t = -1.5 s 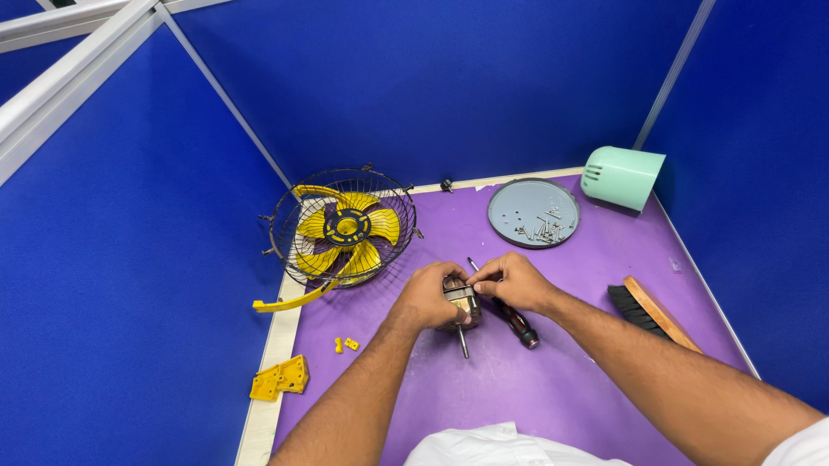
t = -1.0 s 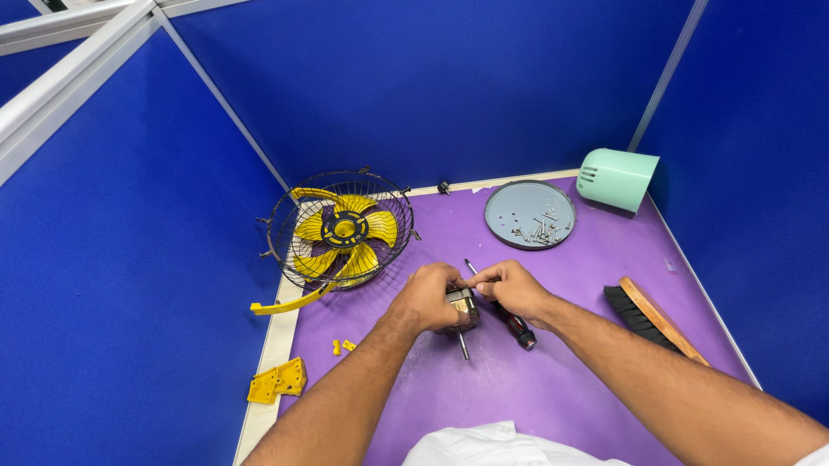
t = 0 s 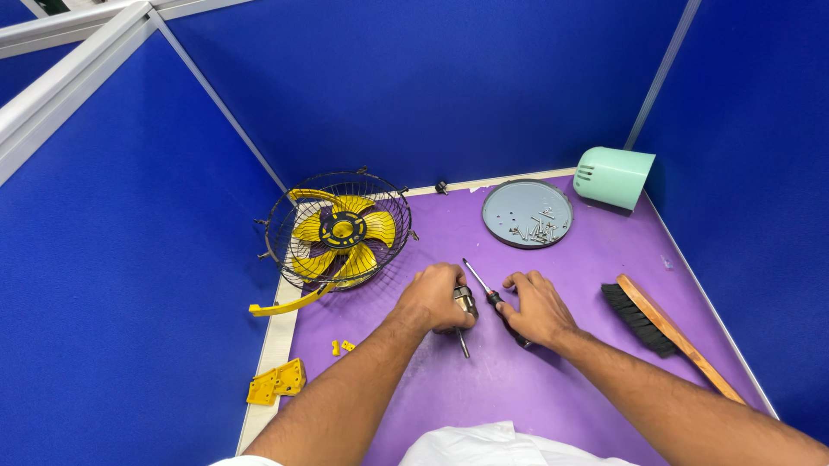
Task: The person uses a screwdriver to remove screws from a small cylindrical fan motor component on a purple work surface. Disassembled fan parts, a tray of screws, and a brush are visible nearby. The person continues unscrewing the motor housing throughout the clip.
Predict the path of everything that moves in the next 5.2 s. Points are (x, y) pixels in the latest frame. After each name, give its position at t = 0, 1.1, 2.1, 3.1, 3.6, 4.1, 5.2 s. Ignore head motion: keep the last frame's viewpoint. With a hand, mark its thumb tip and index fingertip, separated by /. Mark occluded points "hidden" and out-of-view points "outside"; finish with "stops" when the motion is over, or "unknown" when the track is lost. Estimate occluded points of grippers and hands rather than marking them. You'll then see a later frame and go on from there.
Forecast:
small metal fan motor with shaft: (462, 304) (457, 283) stops
red and black screwdriver: (497, 303) (509, 331) (504, 331) (518, 319) (516, 317) (519, 319) (528, 309)
left hand: (466, 321)/(457, 285) (467, 301)/(451, 270) stops
right hand: (501, 307)/(507, 283) (519, 358)/(520, 339) (508, 355)/(509, 338) (535, 353)/(539, 331) (536, 333)/(532, 333) (541, 351)/(546, 328) (557, 320)/(557, 324)

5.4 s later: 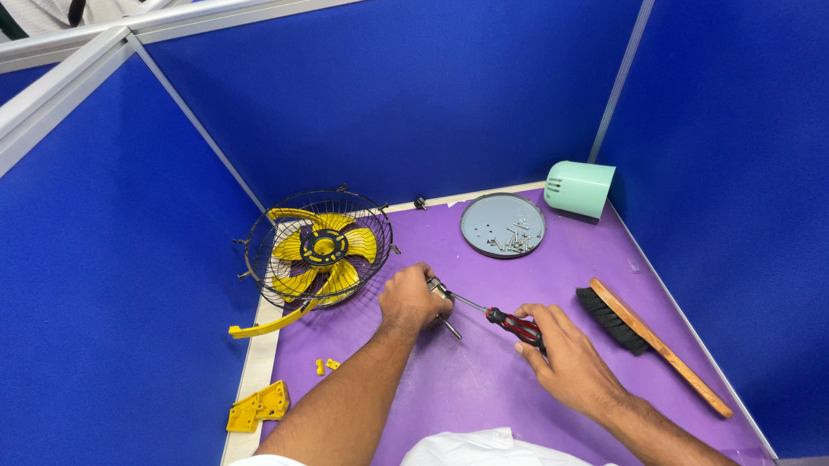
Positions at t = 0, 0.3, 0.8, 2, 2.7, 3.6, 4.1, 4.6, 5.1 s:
right hand: (519, 347)/(520, 314) (517, 323)/(520, 333) (521, 331)/(530, 311) (518, 347)/(525, 334) (508, 358)/(515, 330) (509, 350)/(510, 350) (499, 360)/(504, 353) (517, 342)/(515, 346) (534, 333)/(530, 340)

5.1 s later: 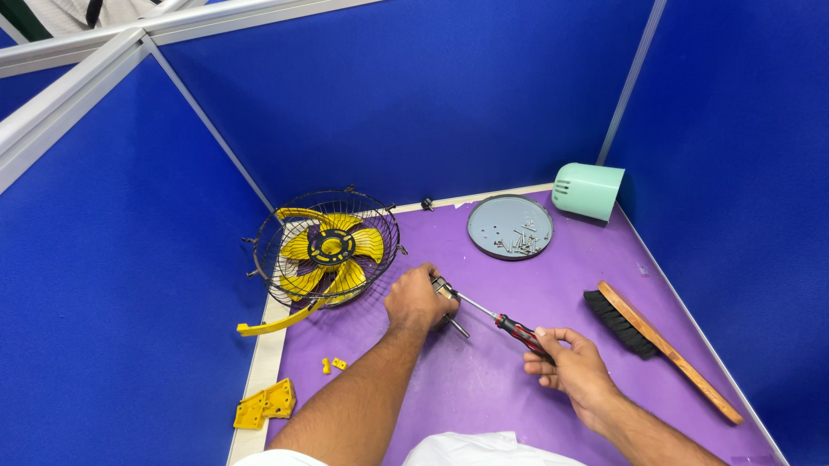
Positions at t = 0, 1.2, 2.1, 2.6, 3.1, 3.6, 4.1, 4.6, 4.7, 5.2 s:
right hand: (541, 334)/(537, 341) (530, 342)/(534, 334) (528, 346)/(527, 347) (531, 343)/(523, 358) (535, 335)/(531, 345) (530, 352)/(534, 333) (528, 345)/(528, 342) (528, 353)/(529, 341) (530, 349)/(530, 341) (517, 351)/(523, 349)

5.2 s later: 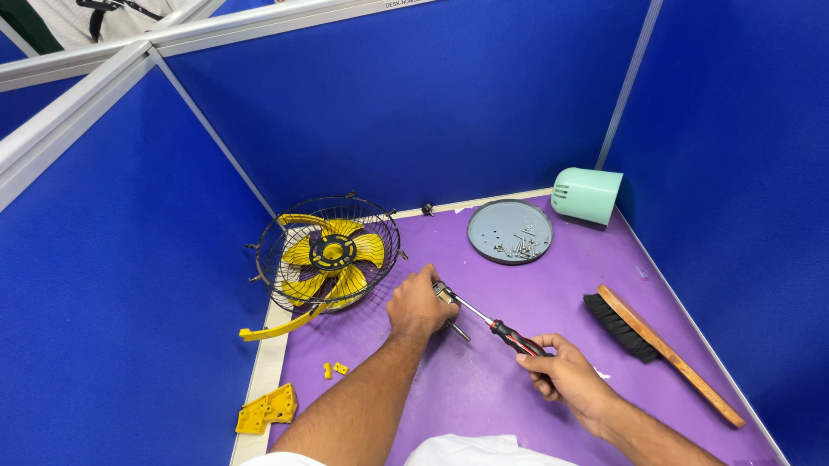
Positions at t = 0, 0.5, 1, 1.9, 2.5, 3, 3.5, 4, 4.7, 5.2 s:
right hand: (520, 355)/(526, 353) (528, 340)/(518, 364) (523, 342)/(525, 346) (521, 343)/(519, 352) (529, 342)/(533, 346) (523, 354)/(533, 337) (523, 351)/(527, 346) (534, 340)/(537, 345) (543, 337)/(537, 344) (533, 343)/(539, 334)

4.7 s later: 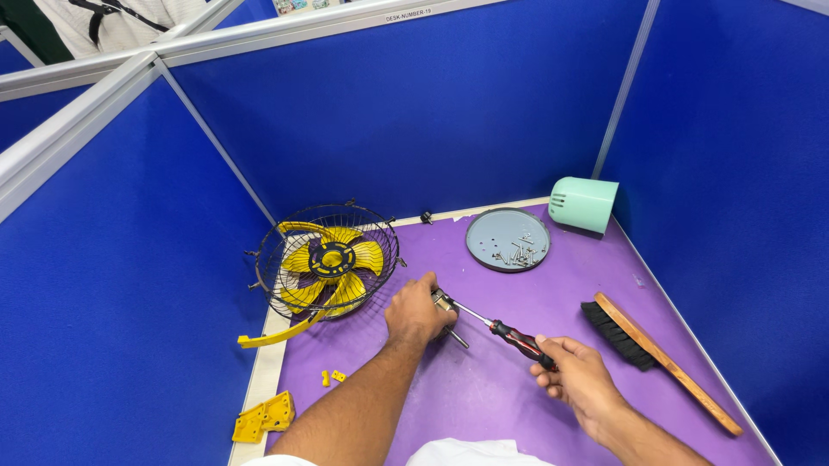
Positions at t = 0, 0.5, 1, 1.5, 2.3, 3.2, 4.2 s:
right hand: (540, 343)/(534, 351) (530, 349)/(536, 341) (529, 353)/(531, 344) (531, 358)/(527, 350) (535, 348)/(536, 345) (530, 360)/(521, 368) (537, 358)/(528, 368)

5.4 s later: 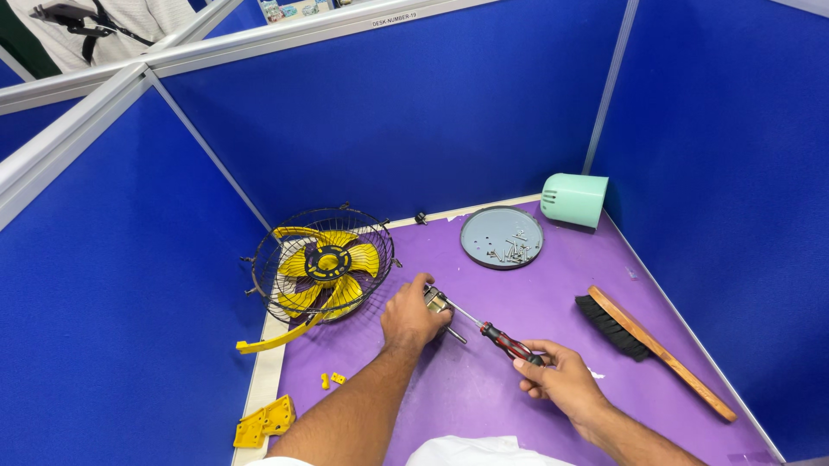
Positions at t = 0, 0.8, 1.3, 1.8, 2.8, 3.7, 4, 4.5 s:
red and black screwdriver: (491, 331) (489, 332) (491, 330) (490, 332) (495, 324) (485, 319) (477, 318) (474, 316)
right hand: (517, 361)/(515, 353) (512, 356)/(515, 351) (512, 360)/(515, 356) (509, 359)/(514, 354) (524, 337)/(518, 344) (503, 345)/(510, 327) (505, 320)/(502, 336) (487, 334)/(482, 312)

